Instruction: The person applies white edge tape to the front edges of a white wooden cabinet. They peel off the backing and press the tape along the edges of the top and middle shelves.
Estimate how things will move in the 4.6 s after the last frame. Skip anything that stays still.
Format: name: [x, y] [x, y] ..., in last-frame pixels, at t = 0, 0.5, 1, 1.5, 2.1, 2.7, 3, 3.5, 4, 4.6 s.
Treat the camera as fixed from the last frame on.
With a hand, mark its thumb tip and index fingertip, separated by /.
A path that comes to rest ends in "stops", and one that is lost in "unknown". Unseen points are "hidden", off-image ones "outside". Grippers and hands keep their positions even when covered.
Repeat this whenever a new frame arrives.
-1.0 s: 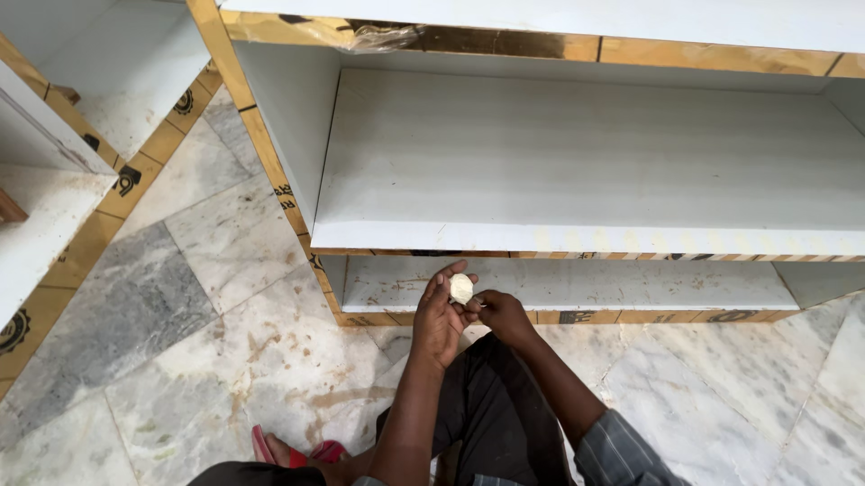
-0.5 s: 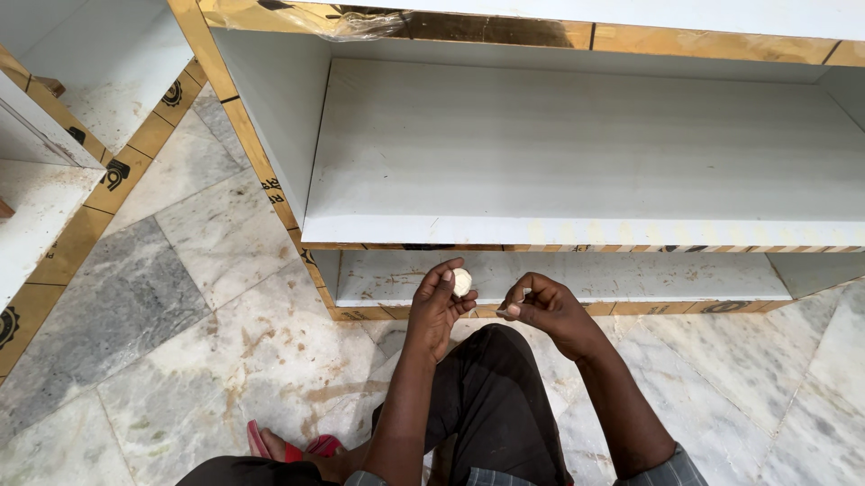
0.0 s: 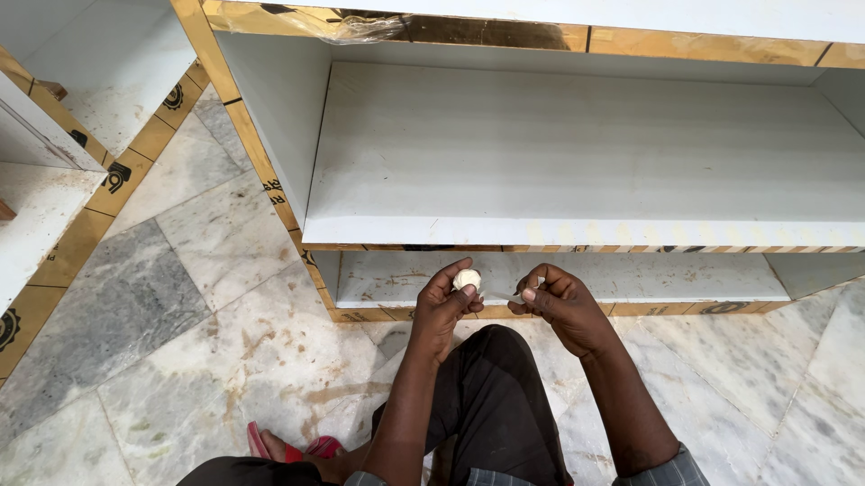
small white tape roll: [466, 282] [471, 281] [470, 281] [479, 286] [482, 288] [487, 290] [481, 301] [479, 310] [484, 316] [483, 302]
short strip of tape: hidden hidden hidden hidden hidden hidden [504, 276] [508, 266] [536, 231] [541, 232]
left hand: [475, 285]/[470, 261] [442, 272]/[470, 260] [481, 289]/[474, 262] [470, 280]/[480, 266] [463, 277]/[486, 264] [466, 278]/[485, 278] [464, 280]/[482, 281] [486, 284]/[481, 289] [480, 276]/[494, 298] [504, 294]/[495, 288]
right hand: [525, 290]/[531, 294] [521, 284]/[522, 287] [506, 279]/[504, 282] [499, 275]/[499, 279] [500, 283]/[487, 277] [483, 300]/[490, 280] [487, 295]/[491, 275] [514, 273]/[508, 265] [546, 217]/[540, 213] [542, 214]/[541, 210]

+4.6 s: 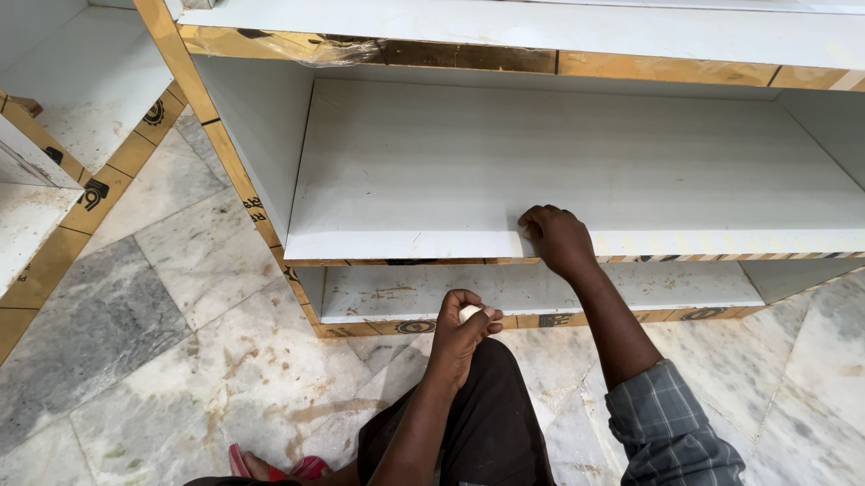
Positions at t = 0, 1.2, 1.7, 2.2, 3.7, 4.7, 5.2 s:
small white tape roll: [469, 315] [469, 311] [466, 309] [448, 295] [471, 300] [469, 316] [458, 327]
short strip of tape: [524, 243] [526, 250] [512, 269] hidden hidden hidden hidden
left hand: [490, 306]/[481, 299] [480, 304]/[483, 286] [456, 288]/[472, 295] [428, 279]/[452, 272] [454, 288]/[469, 281] [450, 291]/[476, 296] [425, 292]/[455, 318]
right hand: [525, 226]/[524, 222] [531, 247]/[534, 246] [516, 299]/[512, 285] [469, 317]/[471, 321] [482, 308]/[482, 312] [469, 333]/[479, 316] [461, 340]/[467, 316]

